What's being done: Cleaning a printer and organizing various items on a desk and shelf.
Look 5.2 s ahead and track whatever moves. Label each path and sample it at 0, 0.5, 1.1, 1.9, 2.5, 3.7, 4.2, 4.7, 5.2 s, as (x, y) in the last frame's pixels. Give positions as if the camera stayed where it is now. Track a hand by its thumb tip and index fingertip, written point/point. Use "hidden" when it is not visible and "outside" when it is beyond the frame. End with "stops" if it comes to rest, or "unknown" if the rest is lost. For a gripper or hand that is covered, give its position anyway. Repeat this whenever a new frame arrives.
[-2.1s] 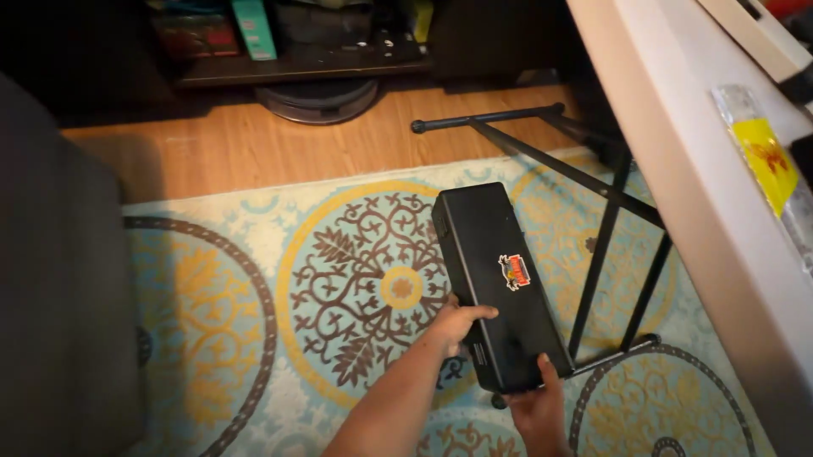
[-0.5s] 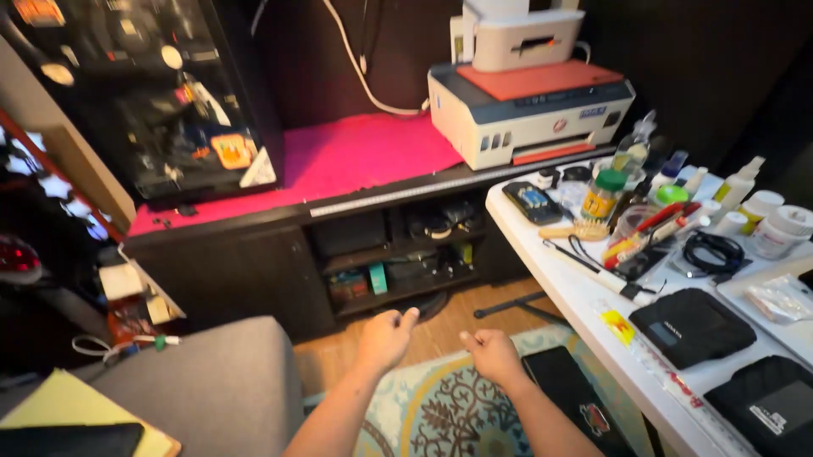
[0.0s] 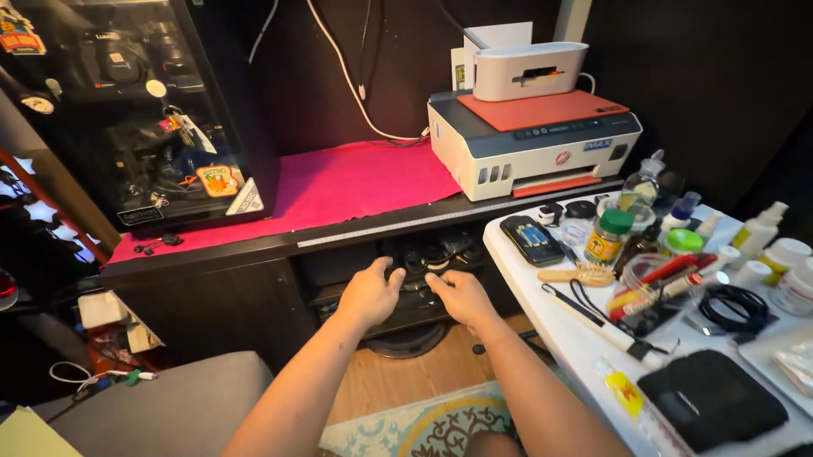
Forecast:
dark cleaning cloth: hidden hidden hidden hidden hidden hidden (747, 258) outside outside
left hand: (402, 270)/(389, 261) (379, 230)/(372, 213) (351, 200)/(334, 189) (353, 205)/(347, 191) (358, 208)/(355, 202) (359, 208)/(357, 202) (501, 189)/(485, 190) (620, 277)/(620, 269) (691, 271)/(694, 262)
right hand: (429, 277)/(434, 293) (412, 216)/(416, 219) (418, 194)/(436, 183) (440, 215)/(445, 216) (464, 242)/(465, 240) (436, 210)/(446, 200) (518, 183)/(537, 183) (802, 326)/outside outside

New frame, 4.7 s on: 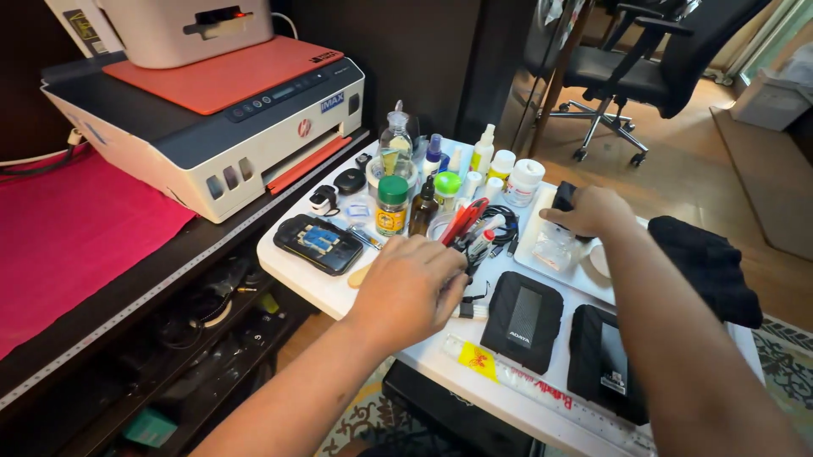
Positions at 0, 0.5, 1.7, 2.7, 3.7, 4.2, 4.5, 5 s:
dark cleaning cloth: (567, 199) (583, 192) outside (148, 237) (4, 311) outside outside outside
left hand: (462, 280)/(458, 271) (515, 244)/(515, 234) (16, 289)/(58, 266) outside outside outside outside outside
right hand: (542, 218)/(578, 217) (587, 199)/(594, 191) (45, 241)/(36, 247) (188, 248)/(170, 226) (117, 289)/(60, 301) outside outside outside

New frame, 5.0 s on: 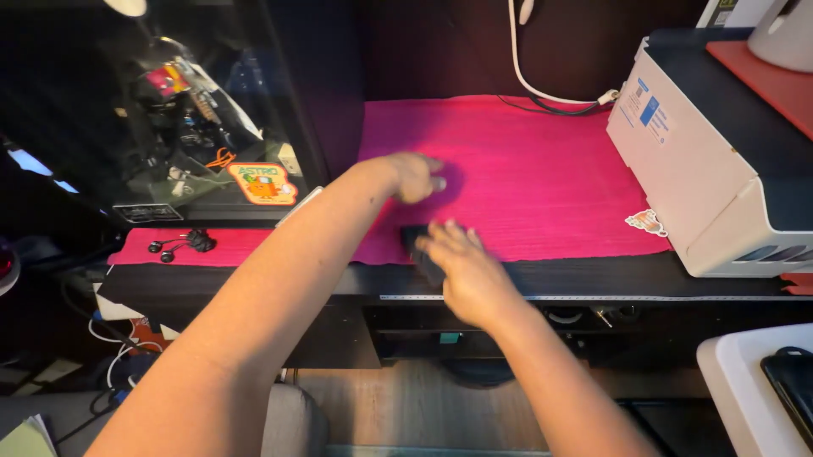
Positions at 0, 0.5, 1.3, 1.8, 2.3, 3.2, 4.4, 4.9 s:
dark cleaning cloth: (422, 249) (439, 267) (608, 297) (630, 284) (640, 281) hidden (614, 275) (614, 275)
small white and orange sticker: (647, 222) (647, 222) (647, 222) (649, 222) (636, 200) (543, 254) (535, 355) (501, 341)
left hand: (441, 186)/(438, 164) (428, 229)/(430, 198) (577, 233)/(575, 219) (653, 225)/(631, 207) (629, 214)/(623, 207) (526, 269)/(525, 268) (526, 362)/(527, 351) (468, 382)/(467, 378)
right hand: (453, 276)/(421, 233) (493, 309)/(443, 258) (616, 319)/(613, 277) (622, 321)/(624, 276) (622, 317)/(624, 271) (571, 258)/(557, 241) (570, 367)/(564, 369) (515, 352)/(515, 354)

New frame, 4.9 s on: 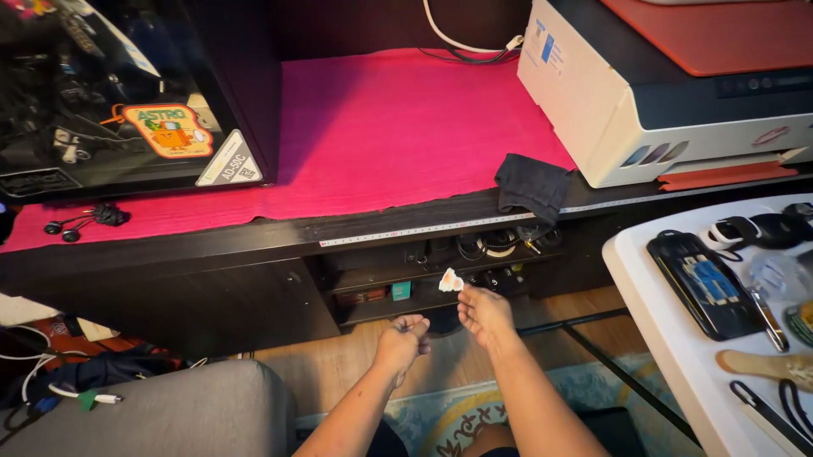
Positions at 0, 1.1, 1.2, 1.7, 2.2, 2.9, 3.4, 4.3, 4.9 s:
dark cleaning cloth: (531, 187) (531, 187) (531, 187) (518, 170) (440, 136) (414, 219) (473, 216) (452, 93) (469, 123)
small white and orange sticker: (451, 282) (450, 262) stops
left hand: (425, 320)/(424, 318) (464, 284)/(467, 279) (464, 274)/(467, 268) (379, 174)/(370, 161) (326, 220)/(319, 205) (324, 214)/(318, 208) (342, 173)/(334, 162) (355, 129)/(335, 107) (375, 128)/(336, 102)
right hand: (464, 286)/(464, 289) (474, 259)/(473, 268) (489, 233)/(488, 240) (476, 182)/(512, 139) (455, 157)/(428, 115) (430, 224)/(376, 216) (486, 217)/(459, 210) (452, 95)/(438, 80) (479, 135)/(453, 112)

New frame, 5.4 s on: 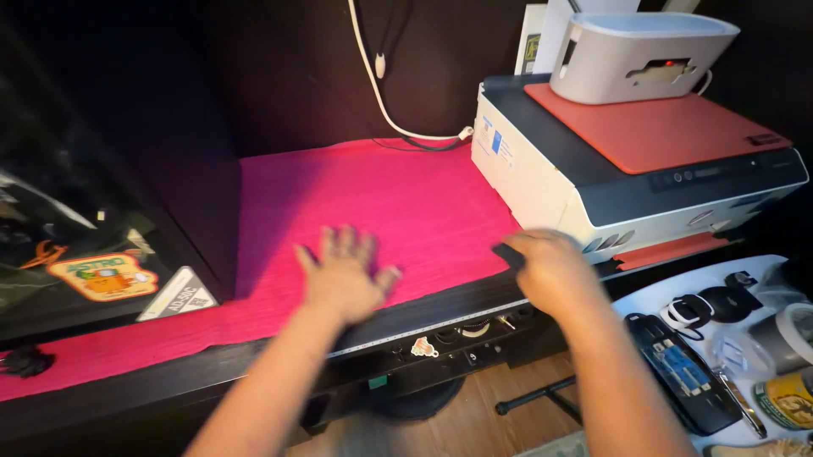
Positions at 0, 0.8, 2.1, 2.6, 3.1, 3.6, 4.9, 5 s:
dark cleaning cloth: (513, 255) (401, 312) (473, 331) (320, 306) (318, 314) (317, 312) (325, 314) (325, 314)
bundled black earphones: (23, 363) (23, 363) (23, 363) (23, 363) (37, 361) (71, 367) outside outside
left hand: (397, 270)/(366, 232) (334, 289)/(336, 287) (364, 352)/(352, 334) (90, 372)/(73, 367) (27, 378)/(14, 355) (53, 383)/(39, 376) outside outside
right hand: (531, 268)/(507, 238) (394, 358)/(374, 329) (488, 342)/(472, 320) (336, 335)/(301, 301) (294, 360)/(307, 298) (298, 363)/(305, 302) outside outside

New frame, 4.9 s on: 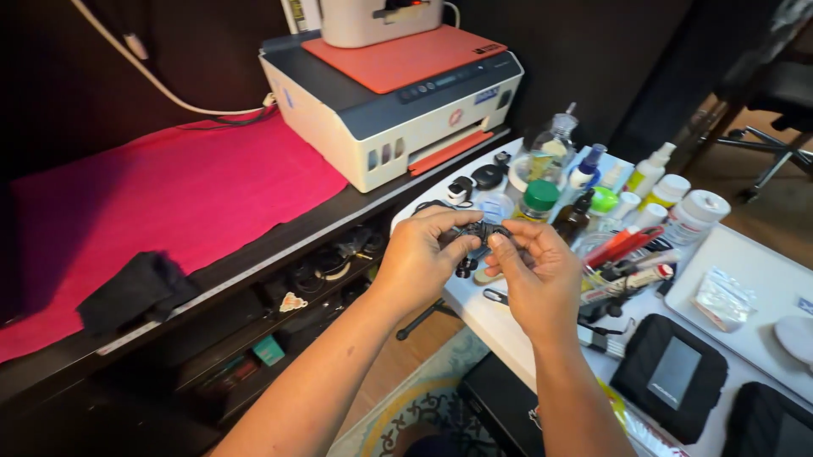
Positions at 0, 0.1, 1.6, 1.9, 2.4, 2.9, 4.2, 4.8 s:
dark cleaning cloth: (135, 293) (135, 293) (135, 293) (135, 293) (156, 291) (240, 168) (326, 92) (387, 66)
bundled black earphones: (480, 236) (487, 237) (543, 281) (526, 284) (526, 284) (526, 284) hidden hidden
left hand: (475, 245)/(480, 216) (482, 244)/(487, 218) (539, 281)/(536, 272) (495, 276)/(494, 262) (149, 328)/(97, 297) (175, 216)/(167, 196) (275, 172)/(254, 154) (279, 179)/(257, 161)
right hand: (496, 240)/(501, 226) (505, 240)/(509, 225) (534, 357)/(545, 338) (500, 357)/(507, 333) (195, 348)/(171, 294) (214, 168)/(226, 158) (300, 101)/(303, 72) (364, 66)/(372, 46)

